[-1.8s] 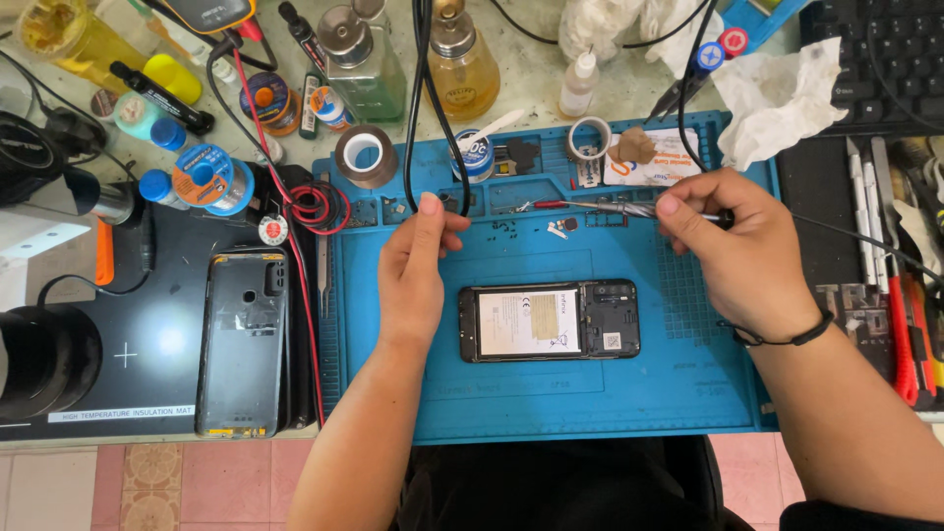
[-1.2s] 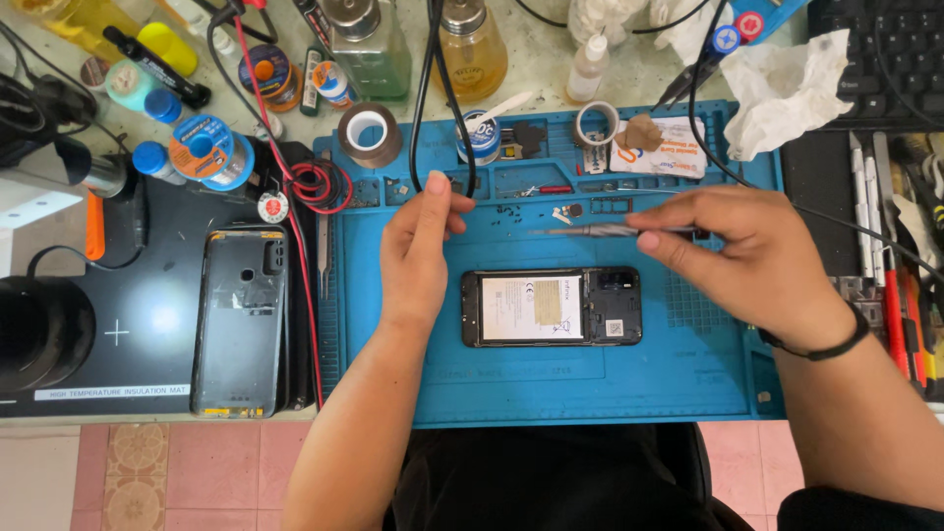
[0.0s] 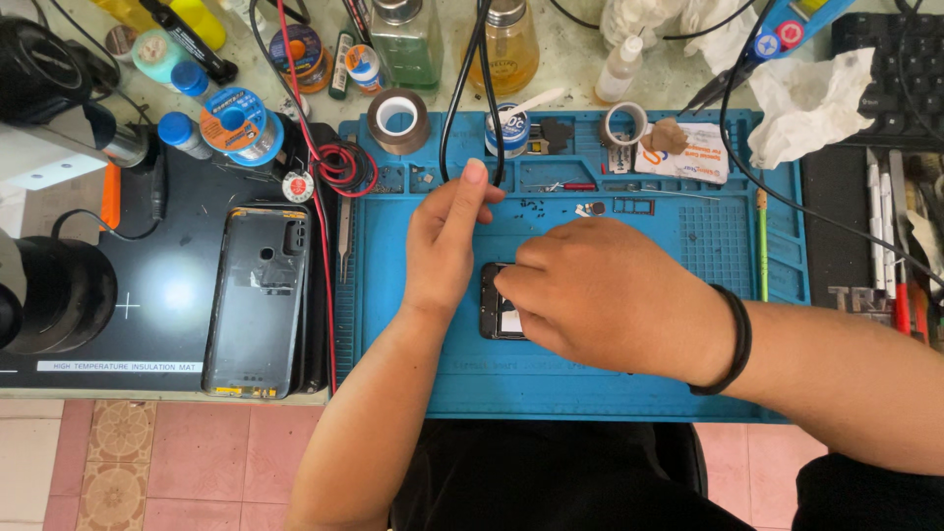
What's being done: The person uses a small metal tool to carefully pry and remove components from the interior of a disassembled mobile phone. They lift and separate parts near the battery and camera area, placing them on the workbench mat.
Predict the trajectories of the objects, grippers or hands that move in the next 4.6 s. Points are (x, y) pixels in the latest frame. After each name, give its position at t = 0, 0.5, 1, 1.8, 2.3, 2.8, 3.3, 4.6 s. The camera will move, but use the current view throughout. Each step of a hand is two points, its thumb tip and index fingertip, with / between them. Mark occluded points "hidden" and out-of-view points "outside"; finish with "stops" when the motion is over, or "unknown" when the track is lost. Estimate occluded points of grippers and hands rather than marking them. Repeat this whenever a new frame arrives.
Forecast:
right hand: (527, 319)/(533, 299) (498, 315)/(489, 298) (487, 321)/(483, 302) (506, 311)/(482, 291) (489, 324)/(480, 303) (503, 325)/(468, 298) (515, 326)/(476, 307) (520, 307)/(530, 292)

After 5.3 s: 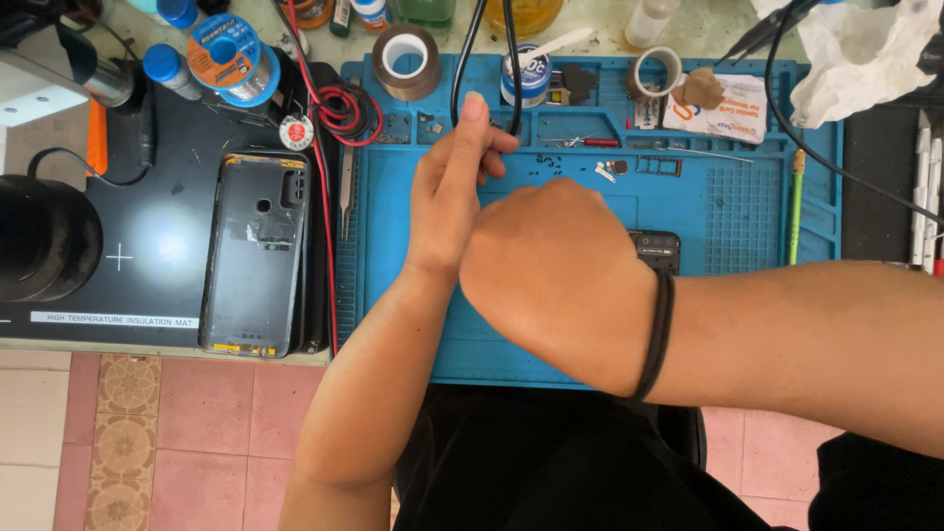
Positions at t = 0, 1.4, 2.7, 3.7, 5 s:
small metal precision screwdriver: hidden hidden (685, 175) (703, 178) (550, 267)
left hand: (469, 108)/(512, 154) (471, 109)/(513, 157) (571, 183)/(565, 162) (577, 178)/(569, 167) (530, 123)/(543, 162)
right hand: (519, 281)/(532, 269) (509, 276)/(494, 259) (702, 176)/(695, 168) (722, 177)/(716, 173) (566, 281)/(579, 267)

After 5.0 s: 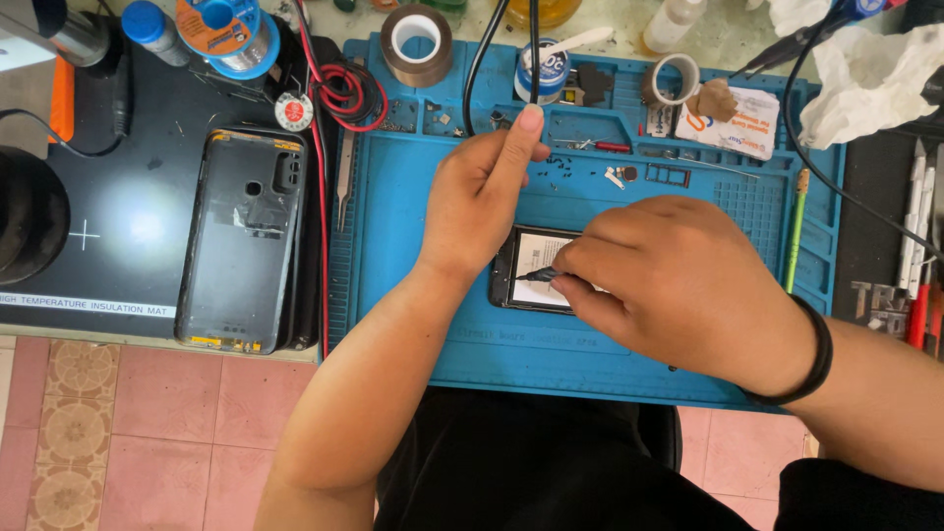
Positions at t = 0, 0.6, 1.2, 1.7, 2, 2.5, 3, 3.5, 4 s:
small metal precision screwdriver: (546, 274) (545, 264) (679, 189) (686, 192) (542, 298) hidden hidden hidden hidden
left hand: (532, 119)/(542, 160) (529, 119)/(540, 159) (579, 196)/(570, 188) (564, 158)/(556, 153) (533, 113)/(515, 173) (533, 116)/(514, 177) (536, 115)/(535, 160) (531, 117)/(526, 166) (535, 119)/(514, 180)
right hand: (561, 290)/(576, 277) (564, 276)/(579, 260) (696, 191)/(709, 183) (690, 200)/(711, 186) (565, 319)/(579, 303) (525, 308)/(539, 305) (473, 331)/(481, 291) (507, 325)/(492, 315) (515, 316)/(473, 295)

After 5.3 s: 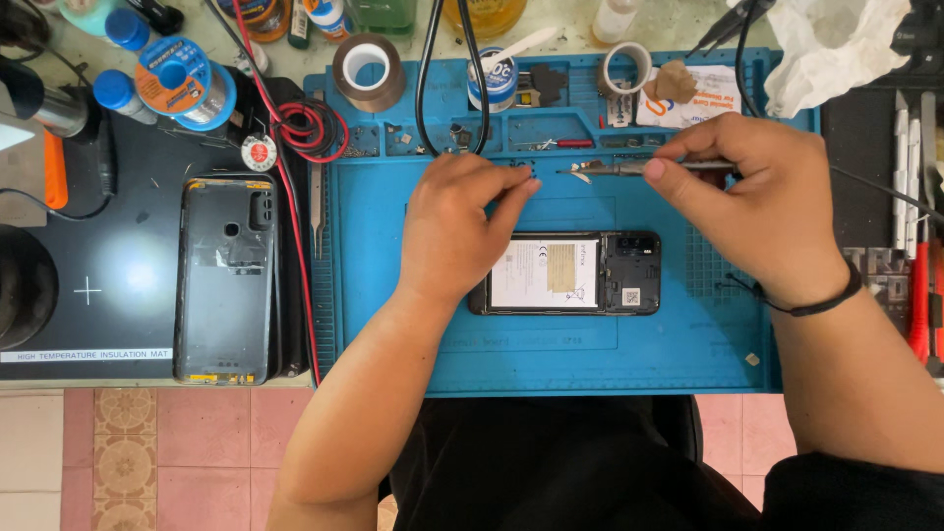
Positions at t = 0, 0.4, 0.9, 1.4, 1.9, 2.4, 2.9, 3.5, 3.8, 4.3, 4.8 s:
small metal precision screwdriver: (646, 168) (640, 177) (474, 294) hidden hidden hidden hidden hidden hidden (627, 171) (630, 178)
left hand: (534, 185)/(524, 174) (524, 163)/(509, 161) (488, 126)/(485, 157) (490, 128)/(487, 158) (493, 132)/(487, 161) (495, 133)/(483, 167) (494, 135)/(485, 165) (500, 140)/(488, 163) (498, 142)/(487, 163) (502, 154)/(497, 147) (543, 194)/(535, 185)
right hand: (652, 171)/(669, 161) (641, 177)/(663, 165) (493, 309)/(508, 293) (466, 328)/(456, 319) (464, 328)/(441, 304) (447, 338)/(442, 311) (454, 324)/(418, 307) (491, 318)/(451, 308) (483, 314)/(487, 297) (640, 181)/(646, 159) (638, 189)/(645, 169)

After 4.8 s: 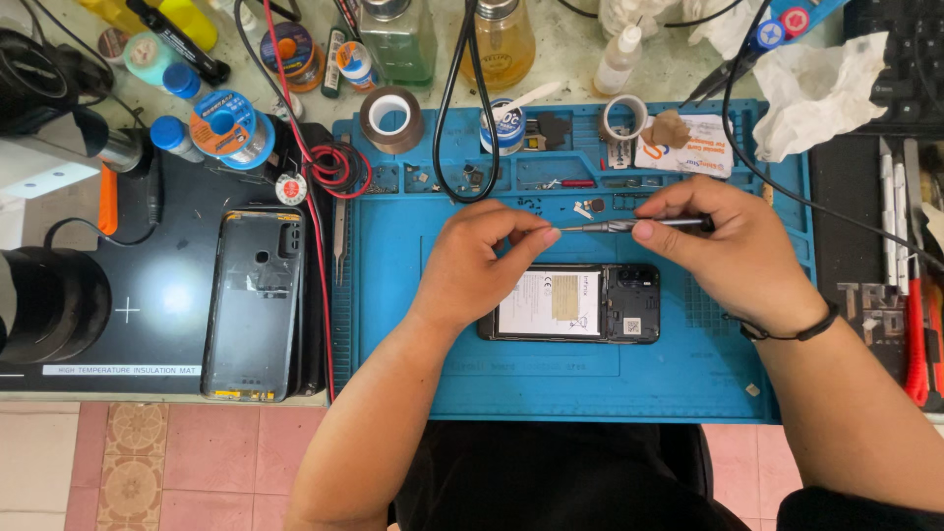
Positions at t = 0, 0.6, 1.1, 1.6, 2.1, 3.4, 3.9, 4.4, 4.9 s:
small metal precision screwdriver: (631, 226) (640, 218) (645, 210) (630, 220) (500, 334) hidden hidden hidden hidden
left hand: (552, 240)/(545, 232) (526, 217)/(523, 198) (441, 170)/(486, 219) (418, 167)/(485, 209) (420, 167)/(488, 207) (420, 167)/(481, 213) (420, 161)/(483, 211) (428, 164)/(485, 211) (430, 169)/(488, 211)
right hand: (639, 235)/(645, 217) (647, 228)/(656, 212) (656, 216)/(666, 201) (637, 227)/(647, 212) (516, 339)/(532, 327) (424, 401)/(420, 335) (473, 362)/(416, 349) (486, 354)/(433, 340) (488, 351)/(448, 333)

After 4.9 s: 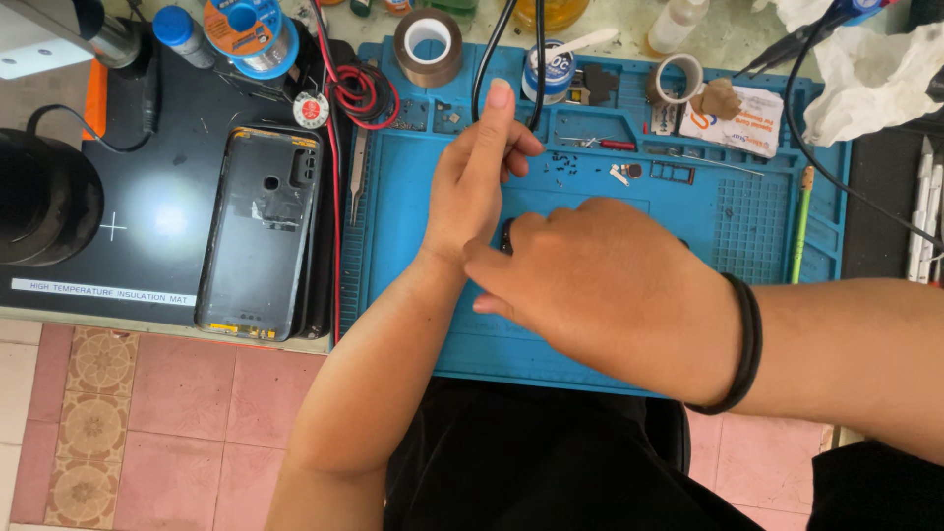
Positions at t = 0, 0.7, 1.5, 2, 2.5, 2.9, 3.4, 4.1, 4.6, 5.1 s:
small metal precision screwdriver: hidden hidden (686, 177) (684, 181) (740, 209) (715, 270) (700, 263) (679, 252) (728, 202) (714, 192)
left hand: (493, 93)/(536, 156) (486, 94)/(534, 154) (584, 183)/(576, 162) (584, 182)/(579, 170) (579, 170)/(573, 159) (588, 173)/(579, 165) (586, 175)/(576, 168) (589, 178)/(578, 168) (626, 233)/(628, 197) (581, 171)/(574, 165)
right hand: (531, 300)/(491, 276) (550, 290)/(527, 285) (700, 183)/(704, 174) (693, 187)/(699, 174) (738, 218)/(758, 201) (715, 281)/(731, 267) (693, 292)/(677, 280) (687, 295)/(676, 282) (736, 227)/(743, 202) (720, 206)/(735, 186)

